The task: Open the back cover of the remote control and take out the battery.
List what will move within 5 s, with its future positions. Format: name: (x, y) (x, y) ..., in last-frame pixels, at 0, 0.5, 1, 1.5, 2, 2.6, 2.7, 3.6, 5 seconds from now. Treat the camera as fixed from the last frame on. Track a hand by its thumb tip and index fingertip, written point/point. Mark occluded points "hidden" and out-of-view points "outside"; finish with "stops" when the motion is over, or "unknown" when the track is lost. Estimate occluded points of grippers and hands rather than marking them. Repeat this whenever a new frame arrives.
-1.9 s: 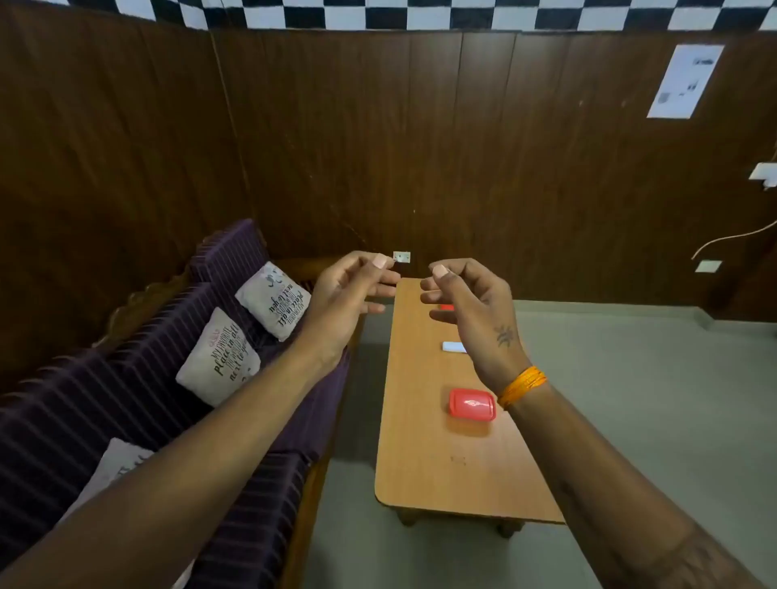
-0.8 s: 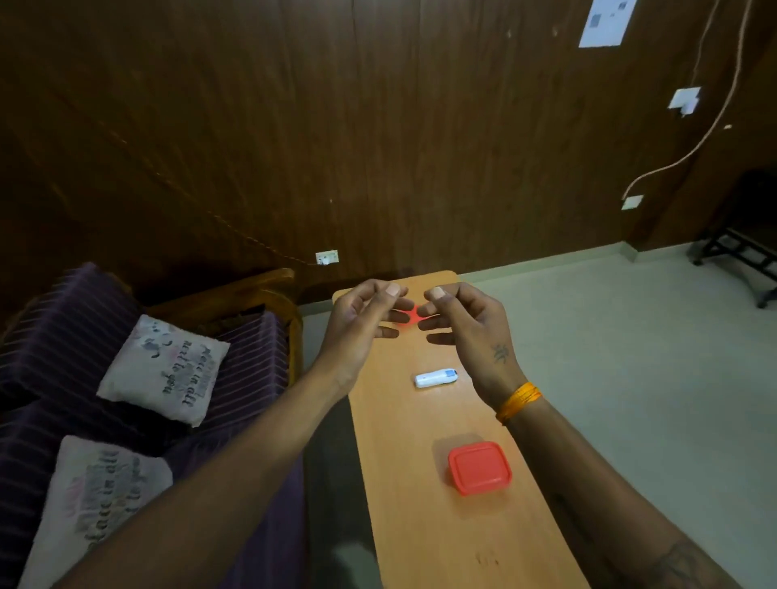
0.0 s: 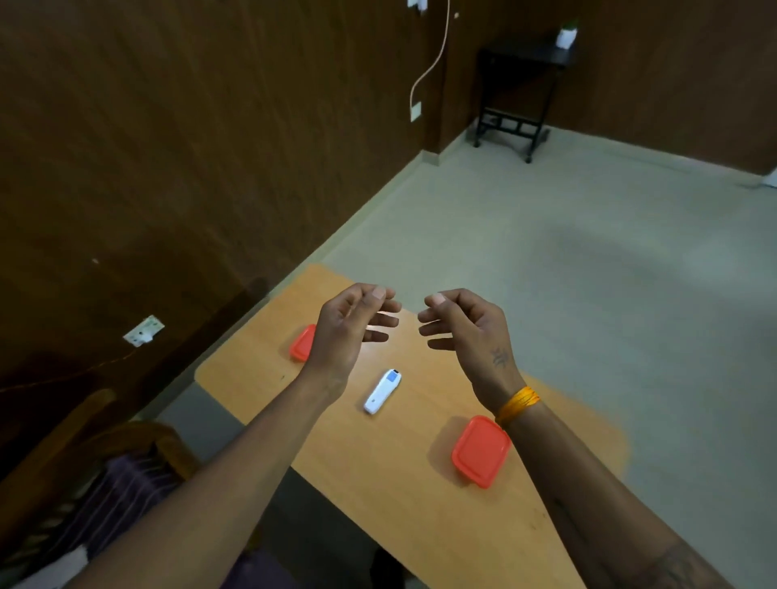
white remote control: (382, 391) (382, 391) (382, 391) (382, 391) (382, 391) (382, 391) (382, 391) (370, 408) (364, 425)
white battery cover: (375, 403) (375, 403) (375, 403) (375, 403) (375, 403) (375, 403) (375, 403) (357, 429) (342, 454)
left hand: (376, 289)/(389, 295) (380, 278)/(394, 286) (357, 261)/(367, 274) (352, 294)/(360, 304) (367, 353)/(372, 359) (365, 387)/(368, 390) (367, 394)/(370, 396) (354, 415)/(359, 417) (352, 431)/(356, 427)
right hand: (439, 296)/(429, 307) (443, 290)/(432, 300) (399, 283)/(392, 290) (391, 317)/(386, 320) (396, 372)/(392, 372) (389, 402)/(389, 398) (384, 404)/(387, 397) (358, 427)/(373, 421) (349, 439)/(363, 436)

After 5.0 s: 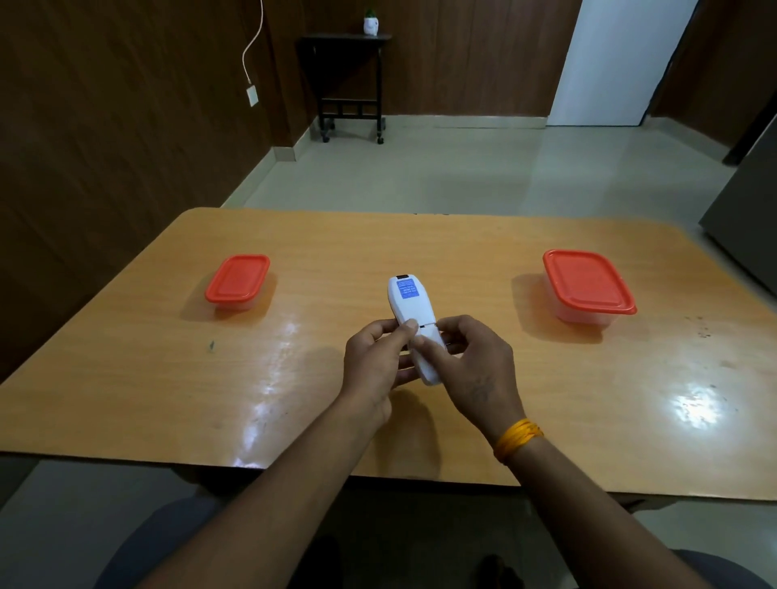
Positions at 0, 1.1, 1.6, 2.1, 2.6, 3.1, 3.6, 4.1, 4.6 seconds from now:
white remote control: (416, 324) (402, 338) (403, 339) (400, 354) (401, 357) (404, 356) (404, 356) (398, 358) (398, 359)
white battery cover: (427, 356) (460, 351) (463, 352) stops
blue battery: hidden (411, 361) (408, 361) (400, 374) (400, 374) (401, 374) (402, 374) hidden hidden
blue battery: hidden (419, 360) (417, 360) (407, 374) (407, 374) (408, 375) (408, 376) (405, 374) hidden
left hand: (414, 323)/(412, 323) (400, 337)/(394, 340) (397, 336)/(399, 340) (394, 362)/(393, 352) (390, 366)/(390, 362) (397, 363)/(392, 354) (401, 362)/(396, 351) (384, 367)/(391, 357) (383, 371)/(375, 381)
right hand: (418, 335)/(437, 324) (449, 357)/(472, 342) (425, 340)/(429, 346) (406, 362)/(411, 367) (418, 365)/(414, 357) (413, 364)/(413, 345) (410, 362)/(412, 347) (409, 374)/(402, 363) (400, 370)/(393, 357)

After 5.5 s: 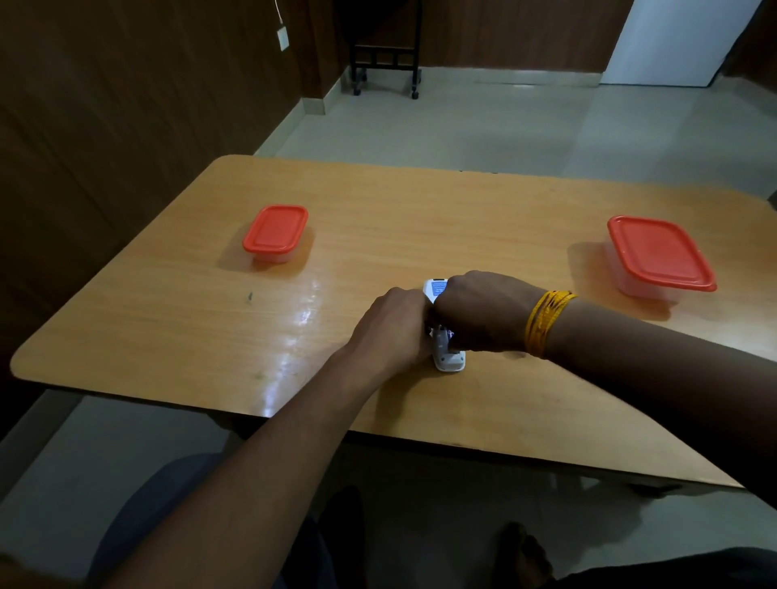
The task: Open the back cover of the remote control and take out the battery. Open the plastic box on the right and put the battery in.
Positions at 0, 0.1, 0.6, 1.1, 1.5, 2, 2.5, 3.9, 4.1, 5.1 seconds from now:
blue battery: hidden hidden hidden hidden hidden (500, 344) hidden (579, 374) stops
blue battery: hidden hidden (450, 343) (450, 338) (496, 332) (555, 324) (602, 364) (606, 376) stops
large clear plastic box: (652, 276) (652, 276) (652, 276) (652, 276) (652, 276) (652, 276) (652, 276) (656, 274) (644, 271) (488, 289)
large red lid: (660, 253) (660, 253) (660, 253) (660, 253) (660, 253) (660, 253) (660, 253) (679, 249) (674, 243) (526, 257)
left hand: (425, 331)/(418, 338) (421, 331)/(417, 337) (423, 332)/(434, 331) (425, 332)/(433, 323) (421, 326)/(434, 315) (503, 348)/(509, 336) (585, 360)/(580, 354) (666, 264)/(655, 264) (639, 277)/(637, 249) (537, 302)/(462, 237)
right hand: (448, 334)/(434, 324) (452, 339)/(442, 330) (453, 355)/(453, 343) (438, 352)/(452, 332) (453, 334)/(460, 334) (562, 334)/(556, 324) (608, 366)/(605, 366) (690, 300)/(694, 277) (687, 278)/(694, 268) (540, 284)/(529, 270)

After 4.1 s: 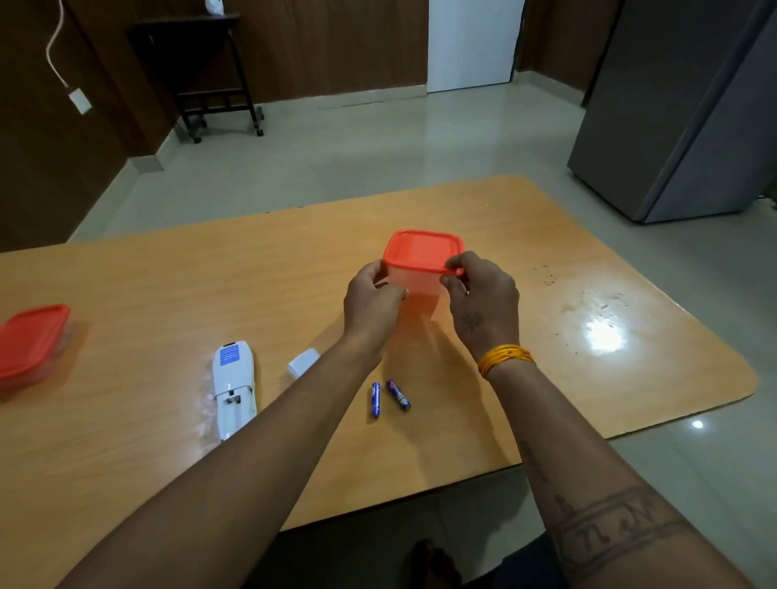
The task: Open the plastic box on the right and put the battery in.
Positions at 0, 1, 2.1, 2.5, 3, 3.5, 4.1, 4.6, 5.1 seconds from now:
blue battery: (375, 400) (375, 400) (375, 400) (375, 400) (375, 400) (375, 400) (376, 393) (364, 322) (376, 310)
blue battery: (398, 395) (398, 395) (398, 395) (398, 395) (398, 395) (398, 395) (392, 388) (388, 300) (394, 300)
large clear plastic box: (421, 277) (229, 358) (300, 317) (370, 296) (377, 294) (373, 301) stops
large red lid: (424, 250) (212, 330) (406, 284) (466, 327) (470, 333) (467, 345) stops
left hand: (405, 289)/(402, 261) (279, 358)/(184, 312) (327, 328)/(242, 292) (407, 310)/(319, 267) (400, 325)/(310, 297) (366, 346)/(353, 323) (382, 396)/(364, 395) (358, 336)/(356, 341) (360, 310)/(353, 309)
right hand: (448, 277)/(451, 266) (245, 350)/(244, 334) (446, 253)/(442, 259) (500, 288)/(497, 296) (493, 299)/(510, 304) (451, 300)/(456, 300) (400, 391)/(408, 389) (391, 309)/(401, 324) (396, 295)/(398, 291)

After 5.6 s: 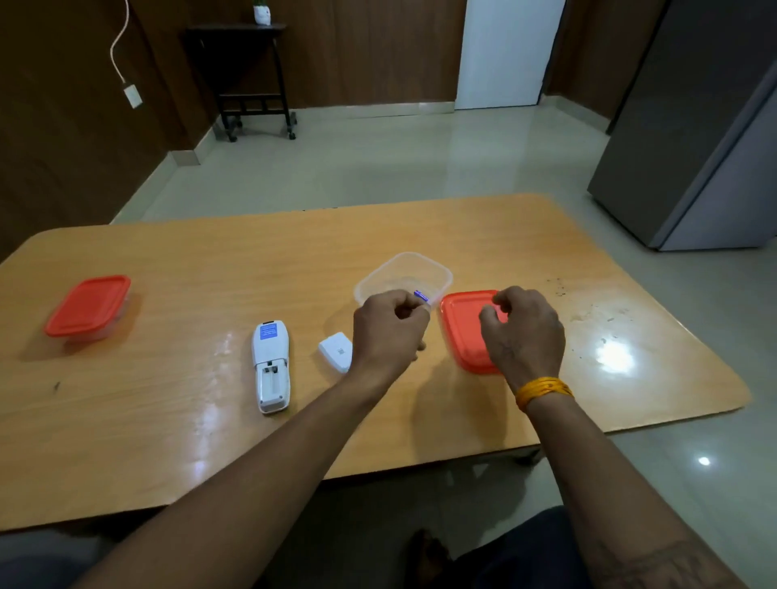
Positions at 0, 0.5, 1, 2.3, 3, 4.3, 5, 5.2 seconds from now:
large clear plastic box: (403, 287) (403, 287) (403, 287) (403, 287) (401, 308) (388, 335) (417, 324) (422, 300)
large red lid: (475, 330) (495, 338) (469, 289) (405, 280) (407, 287) (388, 325) (417, 313) (422, 287)
left hand: (417, 312)/(425, 316) (458, 352)/(463, 329) (444, 288)/(463, 305) (381, 261)/(377, 257) (376, 270)/(366, 287) (367, 253)/(364, 302) (376, 316)/(369, 340) (388, 294)/(381, 323)
right hand: (492, 304)/(497, 299) (512, 329)/(526, 331) (457, 297)/(469, 302) (428, 289)/(437, 301) (430, 294)/(431, 305) (414, 266)/(399, 313) (452, 259)/(445, 294) (460, 276)/(454, 286)

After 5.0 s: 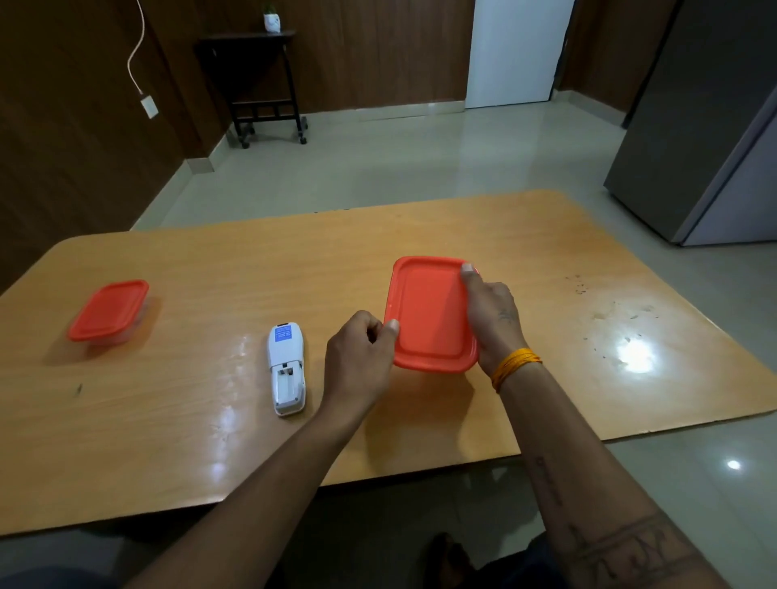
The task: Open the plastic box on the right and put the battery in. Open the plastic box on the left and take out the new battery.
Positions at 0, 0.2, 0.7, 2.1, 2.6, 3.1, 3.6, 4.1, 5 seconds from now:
large clear plastic box: (432, 324) (438, 300) (527, 250) (549, 202) (549, 202) (549, 202) (549, 202) hidden hidden
large red lid: (432, 313) (436, 287) (521, 239) (549, 189) (549, 189) (549, 189) (549, 189) hidden hidden
small plastic box with red lid: (109, 312) (109, 312) (109, 312) (109, 312) (109, 312) (109, 312) (109, 312) (118, 313) (184, 351)
left hand: (391, 317)/(384, 341) (403, 295)/(396, 324) (514, 252)/(503, 256) (537, 211)/(520, 207) (474, 237)/(483, 239) (279, 301)/(296, 302) (73, 354)/(83, 350) (67, 350)/(75, 327) (108, 391)/(89, 353)
right hand: (467, 257)/(460, 294) (476, 275)/(470, 286) (564, 241)/(564, 240) (589, 213)/(608, 196) (514, 246)/(509, 239) (343, 312)/(335, 308) (173, 345)/(164, 342) (126, 345)/(114, 318) (196, 336)/(166, 329)

